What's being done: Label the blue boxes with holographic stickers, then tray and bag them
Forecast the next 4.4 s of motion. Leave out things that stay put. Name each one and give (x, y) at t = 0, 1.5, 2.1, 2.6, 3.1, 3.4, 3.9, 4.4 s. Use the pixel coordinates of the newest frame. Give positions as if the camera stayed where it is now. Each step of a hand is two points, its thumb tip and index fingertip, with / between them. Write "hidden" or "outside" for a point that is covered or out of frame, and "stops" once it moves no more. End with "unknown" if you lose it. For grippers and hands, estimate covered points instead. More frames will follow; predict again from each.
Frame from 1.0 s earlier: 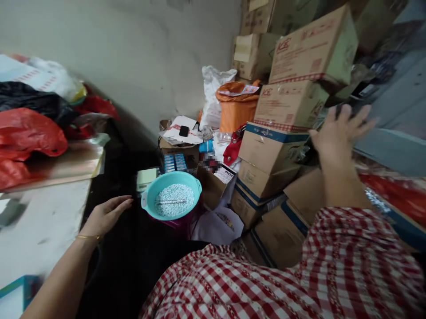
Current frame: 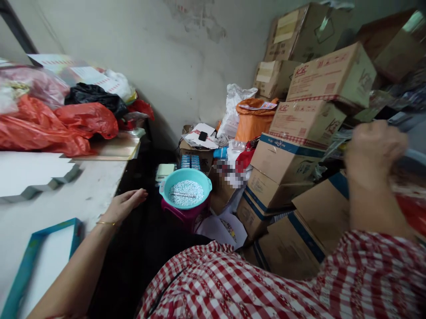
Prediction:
holographic sticker sheet: (413, 142) (107, 230) (120, 228) (146, 231) (142, 232) (137, 227) (58, 211) (58, 211)
small holographic sticker: hidden hidden hidden hidden hidden (106, 186) (55, 225) outside
left hand: (148, 189)/(150, 192) (66, 256)/(51, 237) (108, 216)/(78, 204) (112, 204)/(115, 211) (105, 203)/(110, 210) (88, 200)/(94, 206) outside outside
right hand: (338, 132)/(332, 134) (141, 194)/(131, 184) (138, 192)/(139, 196) (136, 195)/(120, 194) (128, 195)/(112, 197) (124, 189)/(115, 191) (59, 212)/(60, 211) outside

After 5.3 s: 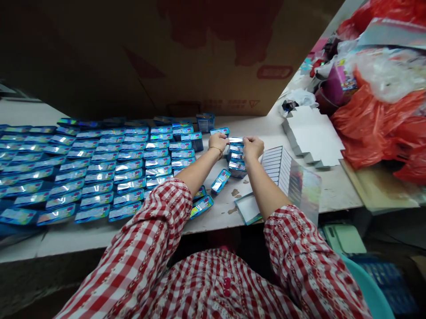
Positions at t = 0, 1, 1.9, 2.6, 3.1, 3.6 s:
holographic sticker sheet: (291, 180) (282, 182) hidden hidden hidden hidden
left hand: (229, 140)/(227, 136) (232, 149)/(234, 145) outside/(416, 303) outside outside (335, 298)/(336, 293)
right hand: (245, 139)/(243, 139) (311, 186)/(325, 183) unknown

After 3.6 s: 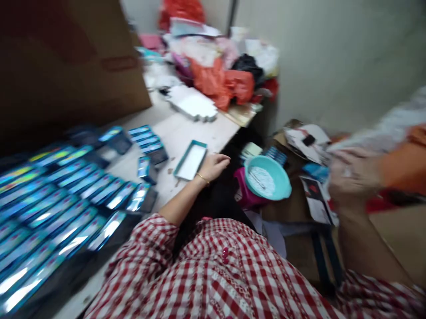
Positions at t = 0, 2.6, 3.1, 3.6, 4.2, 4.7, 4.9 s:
row of four blue boxes: (149, 144) (193, 136) (185, 139) (173, 142) (171, 137) stops
small blue box: (146, 168) (146, 168) (146, 168) (146, 168) (146, 168) (165, 164) (190, 154)
left hand: (228, 161)/(231, 161) (185, 123)/(185, 126) unknown
right hand: (337, 158)/(331, 151) (205, 126)/(199, 121) (190, 125)/(186, 121) (169, 134)/(163, 128) (150, 161)/(136, 148) (174, 159)/(159, 157) (197, 150)/(186, 147)

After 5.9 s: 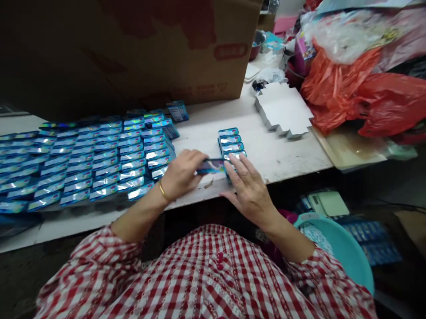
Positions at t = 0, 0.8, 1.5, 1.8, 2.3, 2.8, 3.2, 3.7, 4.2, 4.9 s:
small blue box: (211, 166) (236, 178) hidden hidden hidden hidden hidden hidden hidden (240, 171)
clear plastic bag: hidden hidden (343, 146) (343, 146) (343, 147) (327, 139) (264, 151) (253, 183) (249, 186) (231, 130)
left hand: (207, 168)/(210, 157) (226, 192)/(229, 189) (256, 179)/(257, 157) (251, 175)/(256, 158) (252, 175)/(255, 160) (273, 178)/(269, 167) (267, 150)/(264, 157) (249, 173)/(245, 155) (234, 166)/(237, 162) (207, 134)/(209, 134)
right hand: (228, 187)/(223, 165) (249, 182)/(237, 170) (326, 158)/(330, 154) (339, 158)/(342, 159) (338, 159)/(337, 159) (326, 148)/(325, 155) (268, 171)/(263, 169) (241, 172)/(250, 177) (244, 175)/(242, 178) (250, 131)/(249, 131)

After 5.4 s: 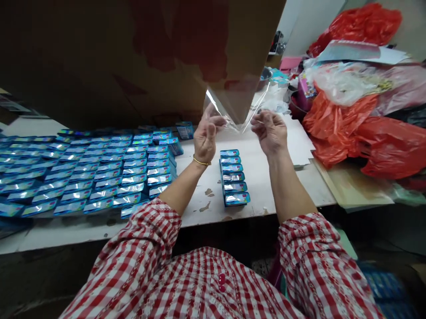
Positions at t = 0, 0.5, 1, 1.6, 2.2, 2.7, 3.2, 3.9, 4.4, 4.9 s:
row of four blue boxes: (232, 167) (231, 166) (223, 198) (228, 196) (228, 195) (228, 196) (228, 198) (230, 207) (230, 175) (230, 175)
teal cardboard tray: (234, 203) (234, 191) (225, 220) (226, 218) (226, 216) (226, 217) (226, 219) (227, 227) (227, 191) (227, 191)
small blue box: (235, 187) (235, 188) (225, 228) (224, 227) (225, 225) (224, 227) (225, 229) (225, 238) (224, 193) (224, 193)
small blue box: (237, 198) (237, 200) (226, 245) (224, 244) (224, 241) (223, 242) (223, 245) (222, 256) (222, 204) (222, 204)
clear plastic bag: (236, 105) (223, 139) (217, 162) (227, 162) (229, 160) (229, 162) (231, 167) (228, 214) (227, 183) (227, 180)
left hand: (209, 119)/(210, 112) (215, 156)/(216, 156) (212, 178)/(212, 177) (217, 178)/(217, 178) (218, 173)/(216, 175) (215, 191)/(216, 193) (214, 190)/(213, 194) (202, 248)/(200, 254) (207, 208)/(205, 205) (208, 208)/(206, 210)
right hand: (259, 115)/(256, 116) (238, 153)/(236, 156) (234, 177)/(233, 176) (243, 183)/(241, 179) (243, 176)/(241, 179) (243, 195)/(240, 193) (242, 194)/(242, 199) (242, 257)/(245, 267) (226, 230)/(222, 229) (223, 217)/(217, 212)

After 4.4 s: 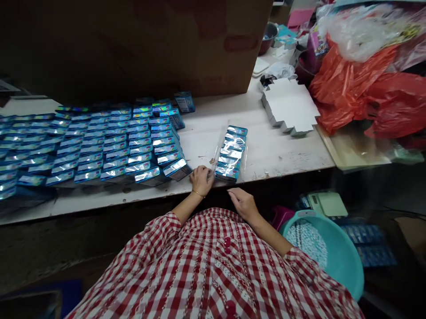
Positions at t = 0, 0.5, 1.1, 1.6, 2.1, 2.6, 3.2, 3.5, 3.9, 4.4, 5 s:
row of four blue boxes: (234, 143) (234, 143) (234, 135) (233, 130) (233, 95) stops
teal cardboard tray: (231, 159) (231, 159) (232, 152) (230, 145) (227, 108) stops
small blue box: (228, 161) (228, 161) (231, 155) (223, 148) (216, 95) stops
small blue box: (227, 172) (227, 172) (229, 164) (218, 154) (210, 94) stops
clear plastic bag: (231, 152) (231, 150) (232, 149) (229, 140) (226, 97) stops
flat white cardboard tray blank: (291, 105) (291, 105) (291, 105) (291, 105) (291, 105) (291, 105) (293, 103) (294, 102) (296, 98) (230, 158) (226, 156)
left hand: (213, 175)/(211, 173) (214, 175)/(212, 177) (211, 175)/(212, 178) (212, 140)/(209, 143) unknown
right hand: (232, 190)/(228, 191) (228, 181)/(223, 177) (243, 144)/(241, 142) (241, 113)/(246, 113) (251, 80)/(249, 83) (276, 121)/(281, 121) (276, 120)/(282, 120) (280, 119)/(282, 121) (290, 108)/(291, 110) (212, 178)/(213, 176) (237, 187)/(227, 181)

